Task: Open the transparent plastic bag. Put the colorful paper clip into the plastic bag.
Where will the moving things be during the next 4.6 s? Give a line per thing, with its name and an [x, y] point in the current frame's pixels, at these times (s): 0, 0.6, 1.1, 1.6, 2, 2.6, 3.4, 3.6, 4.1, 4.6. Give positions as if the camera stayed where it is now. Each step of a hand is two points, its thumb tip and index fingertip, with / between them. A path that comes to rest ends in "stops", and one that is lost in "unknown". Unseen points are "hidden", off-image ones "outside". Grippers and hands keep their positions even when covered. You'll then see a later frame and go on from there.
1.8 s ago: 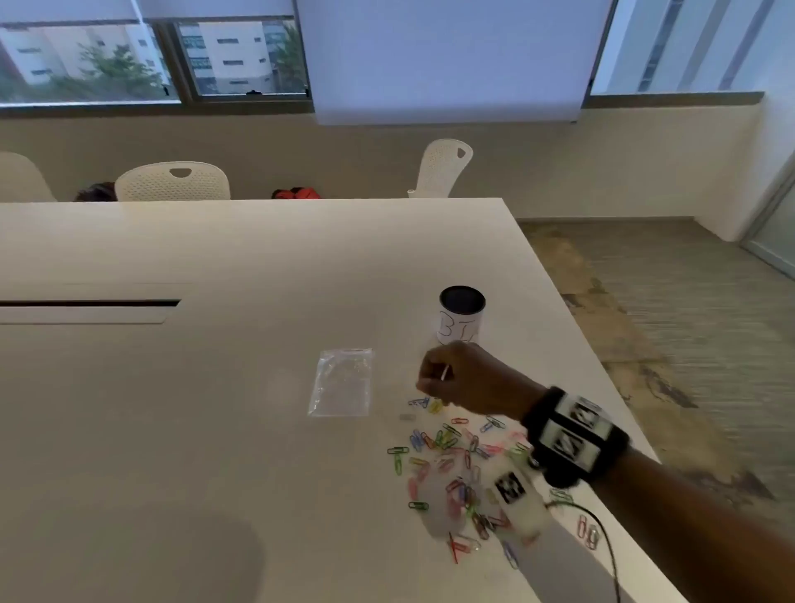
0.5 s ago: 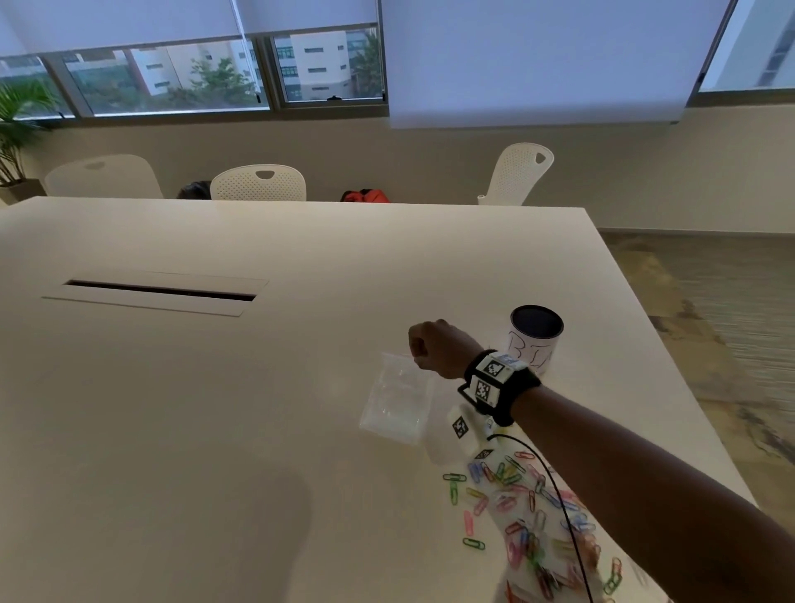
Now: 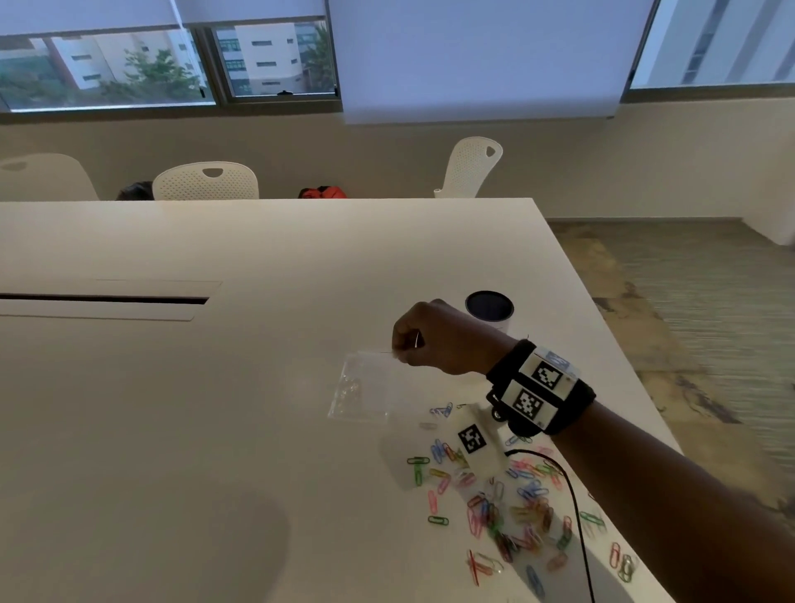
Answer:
transparent plastic zip bag: hidden hidden [457, 399] [462, 377] [459, 378] [456, 379] [453, 382] [456, 384] [453, 382] [440, 394]

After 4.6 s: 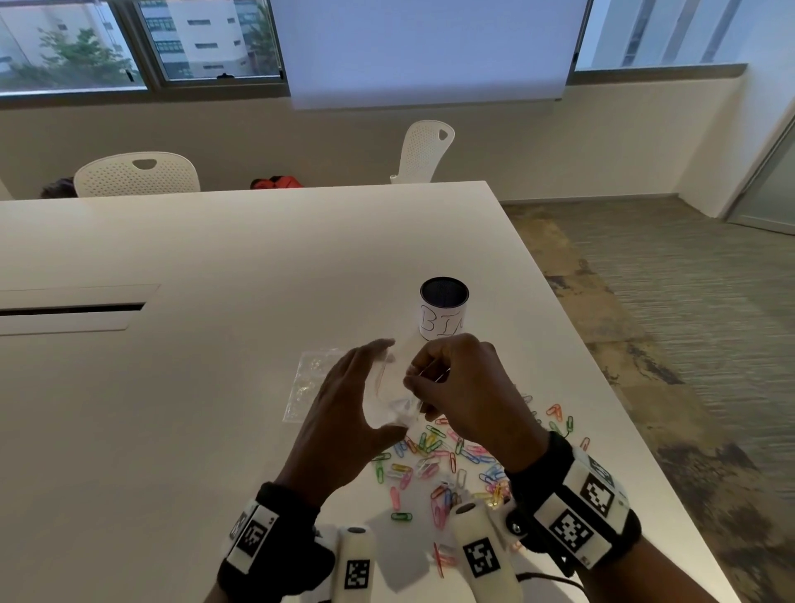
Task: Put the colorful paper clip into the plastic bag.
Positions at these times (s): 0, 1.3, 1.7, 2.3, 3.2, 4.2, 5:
transparent plastic zip bag: [394, 389] [358, 420] [364, 418] [369, 422] [370, 423] [324, 426] [330, 429]
pinch of colorful paper clips: hidden [425, 416] [433, 426] [425, 403] [372, 401] hidden hidden
pinch of colorful paper clips: hidden hidden hidden hidden hidden [395, 468] [406, 455]
left hand: [413, 429]/[390, 342] [378, 449]/[357, 395] [378, 448]/[357, 394] [389, 451]/[367, 401] [390, 450]/[371, 400] [340, 450]/[320, 403] [347, 454]/[326, 406]
right hand: [407, 379]/[411, 376] [418, 439]/[409, 419] [428, 437]/[421, 433] [430, 403]/[428, 397] [384, 396]/[374, 390] [399, 503]/[374, 434] [396, 472]/[385, 456]

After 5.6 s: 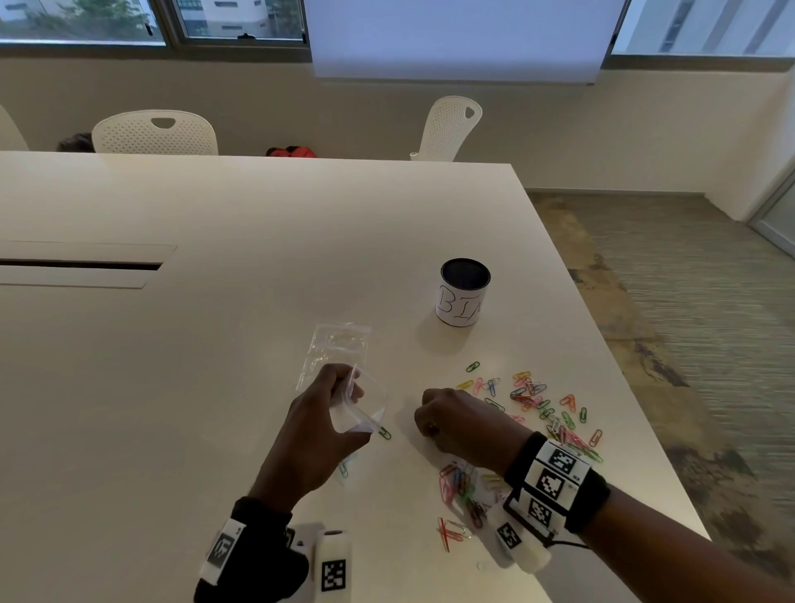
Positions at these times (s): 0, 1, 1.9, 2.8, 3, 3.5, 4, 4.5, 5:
transparent plastic zip bag: [359, 405] [367, 412] [359, 406] [397, 406] [400, 408] [412, 408] [406, 409] [412, 409] [419, 408]
pinch of colorful paper clips: hidden hidden hidden hidden [462, 423] [448, 394] [415, 390] hidden hidden
left hand: [372, 431]/[358, 383] [385, 436]/[369, 384] [374, 428]/[359, 381] [410, 434]/[395, 384] [413, 438]/[401, 384] [426, 438]/[414, 384] [427, 436]/[413, 385] [426, 438]/[418, 384] [429, 439]/[422, 385]
right hand: [433, 430]/[424, 433] [388, 386]/[374, 374] [444, 434]/[441, 435] [461, 422]/[454, 427] [468, 419]/[460, 419] [446, 387]/[443, 374] [429, 391]/[415, 377] [520, 368]/[513, 358] [515, 438]/[519, 372]

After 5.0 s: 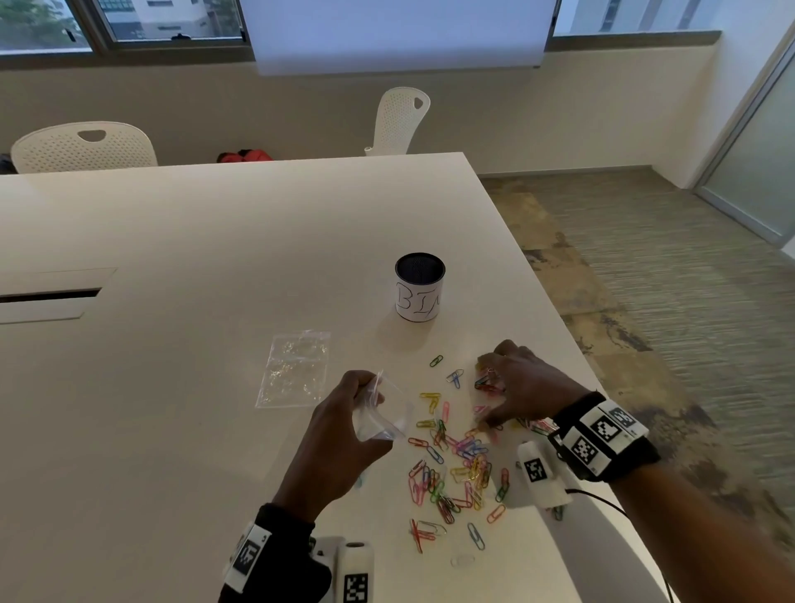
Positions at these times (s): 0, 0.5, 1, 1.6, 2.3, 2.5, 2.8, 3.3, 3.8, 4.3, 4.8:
pinch of colorful paper clips: [488, 385] [470, 397] [467, 396] [385, 392] hidden hidden hidden hidden hidden hidden hidden
pinch of colorful paper clips: hidden hidden hidden hidden hidden hidden hidden [414, 434] [430, 419] [390, 389] hidden
right hand: [481, 428]/[481, 361] [468, 403]/[466, 398] [469, 397]/[467, 392] [393, 391]/[386, 382] [448, 357]/[433, 342] [462, 362]/[433, 343] [461, 377]/[429, 373] [414, 436]/[410, 421] [436, 414]/[427, 417] [393, 386]/[389, 377] [395, 378]/[386, 368]

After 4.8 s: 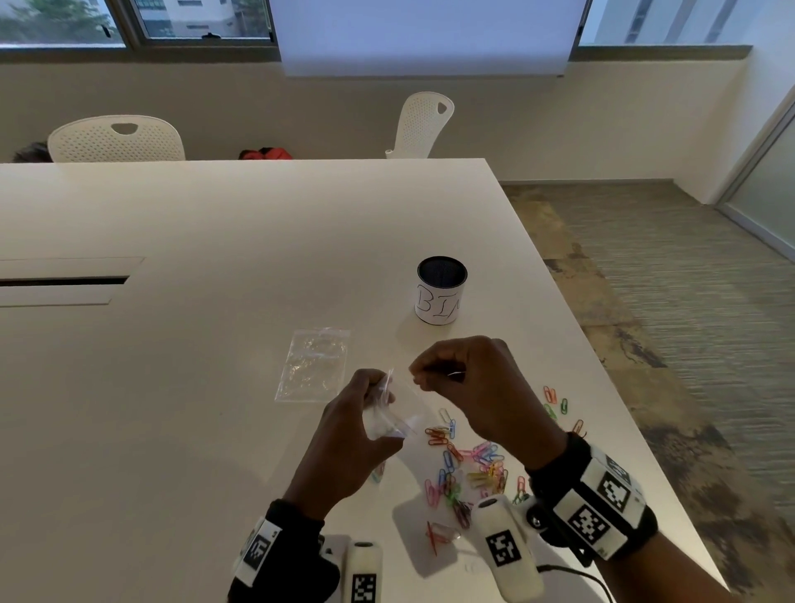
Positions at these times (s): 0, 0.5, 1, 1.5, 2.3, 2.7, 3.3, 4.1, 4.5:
pinch of colorful paper clips: [436, 436] [436, 436] [438, 444] [435, 427] [428, 392] [398, 383] hidden hidden hidden
pinch of mostly red paper clips: [437, 536] [437, 536] [437, 536] [437, 536] [437, 536] [437, 536] [439, 545] [454, 467] [464, 459]
right hand: [419, 378]/[410, 368] [427, 502]/[429, 414] [434, 444]/[424, 429] [438, 445]/[433, 442] [431, 391]/[432, 380] [409, 393]/[399, 380] [442, 553]/[416, 536] [444, 486]/[426, 448] [456, 480]/[433, 444]

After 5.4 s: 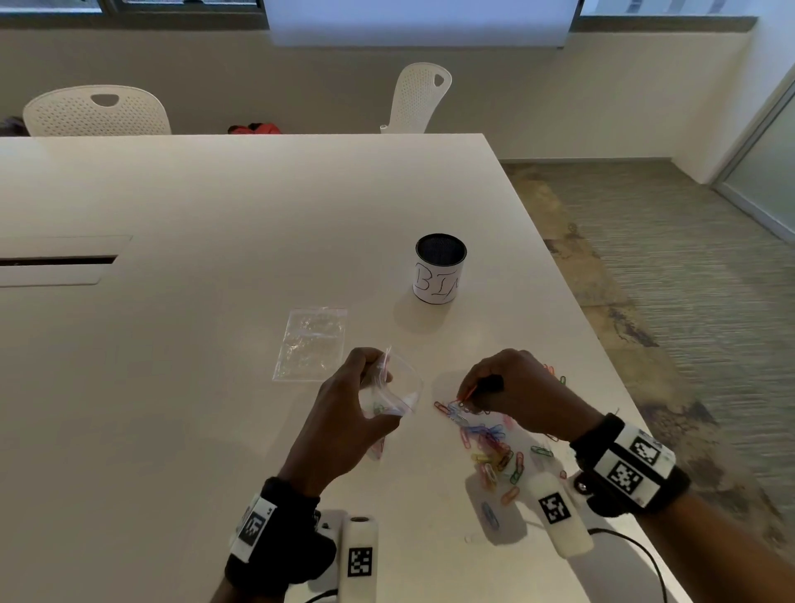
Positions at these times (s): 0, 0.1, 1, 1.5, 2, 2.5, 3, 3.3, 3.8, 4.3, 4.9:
transparent plastic zip bag: [391, 388] [391, 388] [385, 394] [385, 390] [403, 392] [416, 395] [419, 397] [418, 398] stops
pinch of mostly red paper clips: [468, 397] [462, 391] [389, 375] hidden hidden hidden hidden hidden hidden hidden hidden
pinch of colorful paper clips: [443, 409] [443, 409] [443, 409] [443, 409] [443, 409] [466, 433] [471, 419] [474, 410] [443, 369] hidden hidden
left hand: [398, 417]/[386, 366] [399, 416]/[387, 365] [403, 413]/[387, 363] [403, 414]/[387, 367] [416, 419]/[403, 377] [426, 419]/[411, 379] [432, 419]/[413, 379] [432, 422]/[415, 380] [431, 422]/[412, 380] [430, 421]/[410, 378] [424, 421]/[409, 380]
right hand: [472, 405]/[463, 400] [469, 396]/[463, 387] [397, 374]/[386, 373] [406, 367]/[403, 364] [464, 396]/[447, 389] [481, 455]/[451, 428] [475, 438]/[472, 433] [479, 407]/[473, 404] [447, 351]/[444, 342] [454, 374]/[445, 365] [498, 530]/[479, 528]

